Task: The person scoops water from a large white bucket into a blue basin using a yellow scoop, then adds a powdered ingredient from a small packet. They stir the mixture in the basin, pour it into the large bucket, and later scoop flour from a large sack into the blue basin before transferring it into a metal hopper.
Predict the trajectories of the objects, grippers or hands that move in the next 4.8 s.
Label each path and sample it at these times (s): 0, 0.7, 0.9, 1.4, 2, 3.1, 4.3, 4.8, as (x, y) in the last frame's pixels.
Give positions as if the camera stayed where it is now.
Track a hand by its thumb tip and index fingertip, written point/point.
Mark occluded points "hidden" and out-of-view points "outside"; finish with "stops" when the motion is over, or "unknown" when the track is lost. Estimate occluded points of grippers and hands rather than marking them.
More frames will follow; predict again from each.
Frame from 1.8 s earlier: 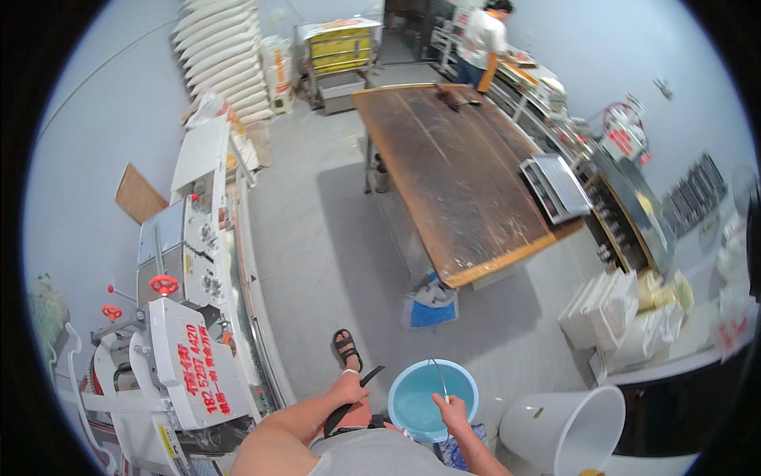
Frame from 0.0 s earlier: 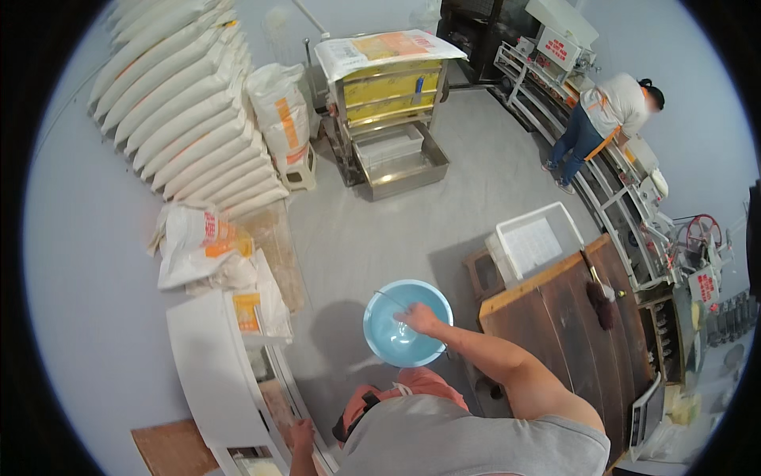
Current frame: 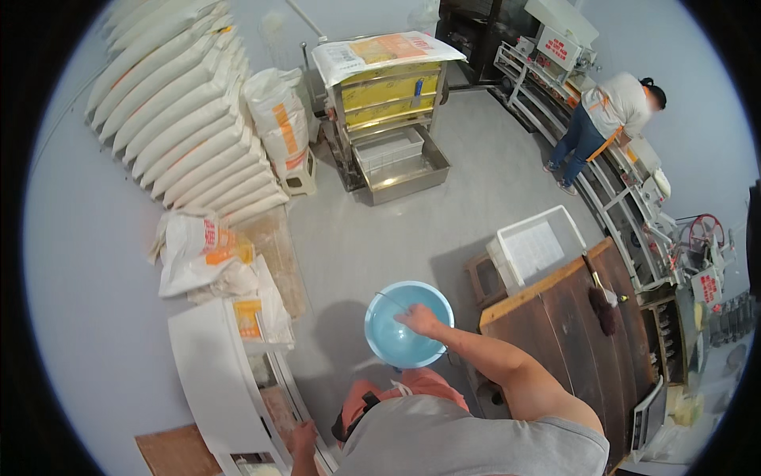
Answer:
light blue plastic bucket: (409, 325) (445, 222) (450, 210) (459, 200) (461, 195) stops
left hand: (312, 422)/(315, 425) (289, 299)/(287, 308) (278, 270)/(278, 280) (292, 239)/(291, 244) (306, 215)/(303, 219) (328, 149)/(326, 151) (345, 140)/(347, 140) (353, 76)/(349, 68)
right hand: (395, 318)/(410, 321) (442, 217)/(453, 222) (448, 206)/(458, 211) (455, 201)/(462, 205) (457, 203)/(462, 203) (466, 152)/(468, 155) (402, 239)/(408, 247) (396, 130)/(406, 135)

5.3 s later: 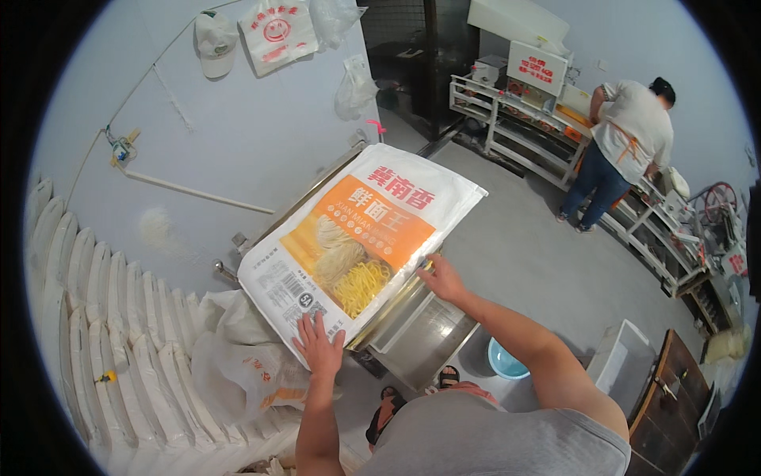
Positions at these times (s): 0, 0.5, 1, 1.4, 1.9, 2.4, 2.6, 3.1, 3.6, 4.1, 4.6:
flat white and orange noodle flour sack: (354, 242) (358, 239) (361, 238) (363, 240) (367, 239) (355, 244) (375, 250) (362, 249) stops
left hand: (342, 334)/(318, 315) (319, 309)/(283, 308) (299, 306)/(279, 305) (276, 283)/(273, 286) (268, 265)/(262, 279) (262, 269)/(252, 276) (296, 286)/(272, 274) (341, 324)/(321, 303) (343, 322)/(321, 302) stops
right hand: (419, 272)/(427, 259) (415, 210)/(446, 213) (423, 207)/(451, 214) (423, 207)/(450, 215) (434, 208)/(455, 217) (431, 206)/(452, 215) (438, 204)/(461, 215) (442, 205)/(464, 208) (436, 206)/(456, 221) (437, 201)/(457, 218) (434, 201)/(447, 218)

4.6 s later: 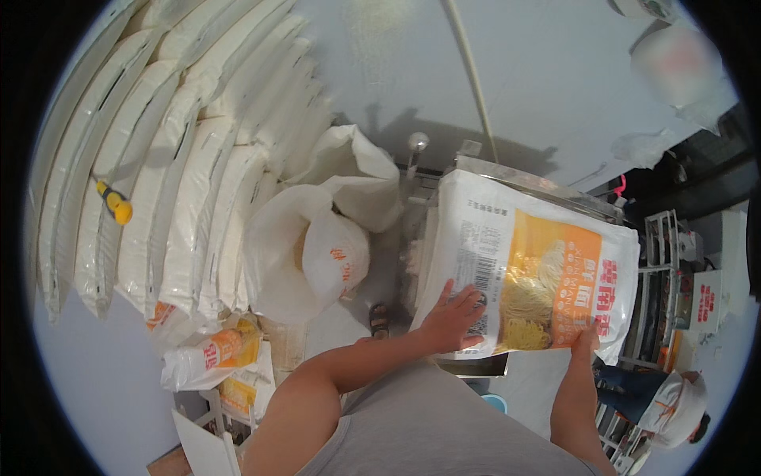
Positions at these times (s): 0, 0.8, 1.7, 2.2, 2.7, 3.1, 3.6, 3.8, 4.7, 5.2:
light blue plastic bucket: (493, 405) (493, 405) (493, 405) (493, 405) (493, 405) (493, 405) (493, 405) (493, 405) (481, 408) (476, 432)
flat white and orange noodle flour sack: (535, 274) (533, 273) (520, 281) (522, 279) (522, 283) (538, 276) (566, 278) (573, 289) (567, 285) (567, 285)
left hand: (479, 340)/(481, 309) (477, 324)/(484, 297) unknown
right hand: (599, 316)/(585, 328) (593, 323)/(583, 335) (588, 331)/(580, 345) (593, 335)/(584, 349) (596, 345)/(586, 360) (588, 327)/(578, 345) (595, 308)/(584, 329) (575, 330)/(575, 336) (475, 425)/(466, 426) (471, 454)/(465, 453)

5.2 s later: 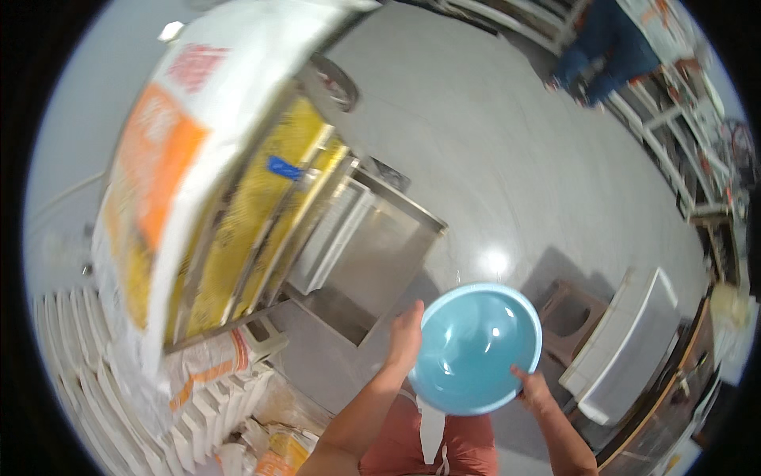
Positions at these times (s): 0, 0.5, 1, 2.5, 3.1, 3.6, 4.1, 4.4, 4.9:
light blue plastic bucket: (473, 349) outside (148, 467) (102, 267) (74, 234) (84, 234) (69, 250) (59, 256) (51, 266)
flat white and orange noodle flour sack: (160, 167) (160, 167) (160, 167) (80, 195) (74, 206) (75, 207) stops
left hand: (417, 304)/(426, 314) (166, 389)/(222, 403) unknown
right hand: (514, 368)/(513, 368) (506, 469)/(502, 448) outside (113, 399)/(169, 338) unknown

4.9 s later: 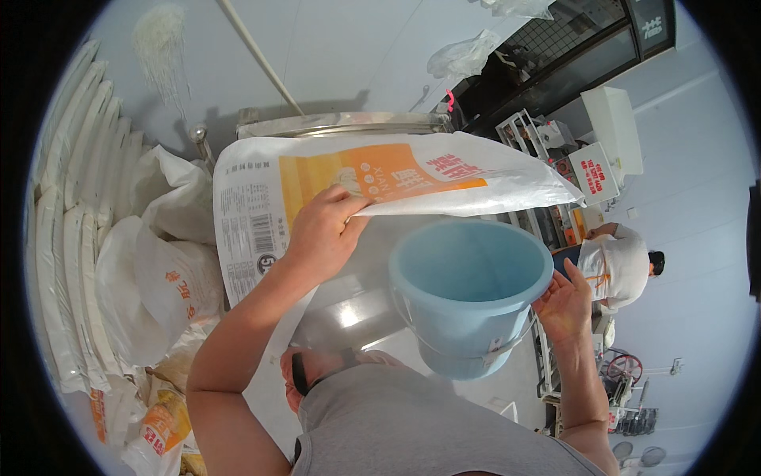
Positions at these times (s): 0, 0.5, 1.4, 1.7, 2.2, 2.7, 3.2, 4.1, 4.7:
light blue plastic bucket: (470, 294) (468, 296) (465, 291) (474, 287) (479, 286) (460, 289) (452, 284) (516, 270) (513, 343)
flat white and orange noodle flour sack: (371, 177) (364, 175) (362, 170) (363, 169) (365, 166) (356, 167) (350, 167) (370, 184) (366, 204)
left hand: (366, 216)/(372, 203) (363, 212)/(367, 199) (365, 208)/(371, 196) (367, 205)/(373, 192) (368, 203)/(372, 189) (366, 197)/(372, 183) (361, 196)/(368, 181) (393, 251)/(398, 231) (436, 270)/(453, 247)
right hand: (569, 260)/(543, 264) (570, 248)/(543, 252) (560, 236)/(543, 235) (561, 222)/(553, 218) (561, 211)/(550, 206) (539, 202)/(525, 197) (525, 188)/(510, 182) (603, 291)/(594, 282) (544, 355)/(549, 348)

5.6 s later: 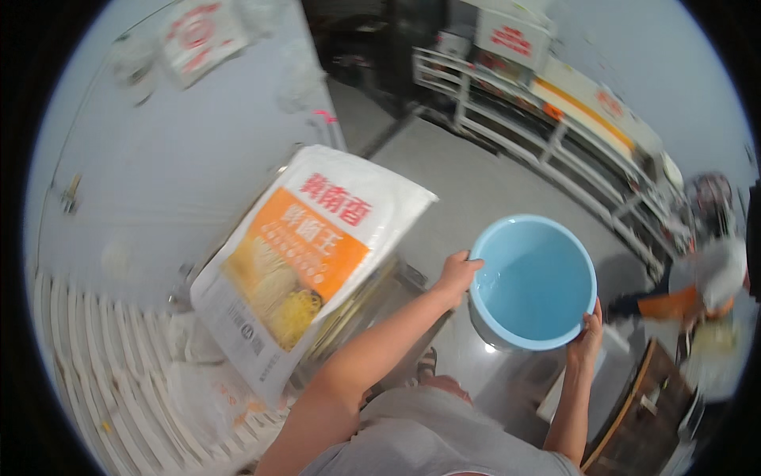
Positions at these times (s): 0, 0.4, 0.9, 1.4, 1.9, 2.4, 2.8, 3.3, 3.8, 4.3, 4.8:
light blue plastic bucket: (531, 283) (531, 290) (516, 288) (496, 292) (496, 287) (495, 292) (481, 283) (494, 299) (503, 284) (491, 279) (490, 301)
flat white and orange noodle flour sack: (300, 256) (300, 256) (300, 256) (300, 256) (302, 265) (315, 267) (312, 272) (311, 262) (297, 259) stops
left hand: (479, 260)/(474, 260) (475, 251)/(481, 262) (466, 260)/(463, 269) (413, 303)/(405, 286) (258, 299)/(238, 292) (258, 253)/(240, 248) (256, 255)/(238, 250) (258, 255)/(242, 250) (326, 299)/(308, 276) (327, 312)/(320, 288) (318, 293)/(313, 281)
right hand: (584, 316)/(589, 291) (582, 325)/(586, 313) (559, 320)/(571, 304) (542, 301)/(550, 284) (541, 296)/(550, 278) (537, 295)/(545, 279) (525, 290)/(533, 275) (544, 315)/(550, 295) (551, 307)/(556, 289) (541, 297)/(547, 282) (536, 304)/(543, 285)

